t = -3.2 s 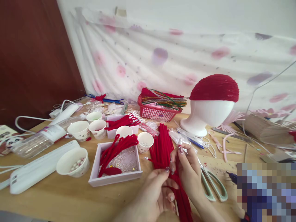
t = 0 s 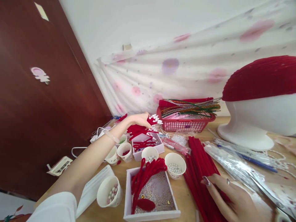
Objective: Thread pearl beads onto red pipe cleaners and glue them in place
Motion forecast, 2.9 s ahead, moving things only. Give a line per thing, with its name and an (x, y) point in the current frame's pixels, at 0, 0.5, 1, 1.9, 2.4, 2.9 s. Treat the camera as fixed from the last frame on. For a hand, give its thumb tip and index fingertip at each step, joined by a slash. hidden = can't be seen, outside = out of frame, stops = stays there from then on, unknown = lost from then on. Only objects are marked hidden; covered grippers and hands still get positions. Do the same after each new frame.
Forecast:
bundle of pearl-tipped red pipe cleaners: (143, 126) (175, 126) (210, 149) (249, 159) (243, 169) hidden
small bunch of pearl-tipped red pipe cleaners: (144, 144) (144, 144) (144, 144) (144, 144) (148, 143) (149, 125)
left hand: (153, 121)/(152, 119) (183, 118)/(181, 113) (212, 149)/(205, 128) (171, 131)/(171, 121) (150, 145)/(149, 142) (150, 128)/(148, 126)
right hand: (208, 182)/(209, 191) (195, 148)/(187, 139) (192, 163)/(187, 139) (219, 147)/(228, 140) (227, 152)/(236, 150) unknown

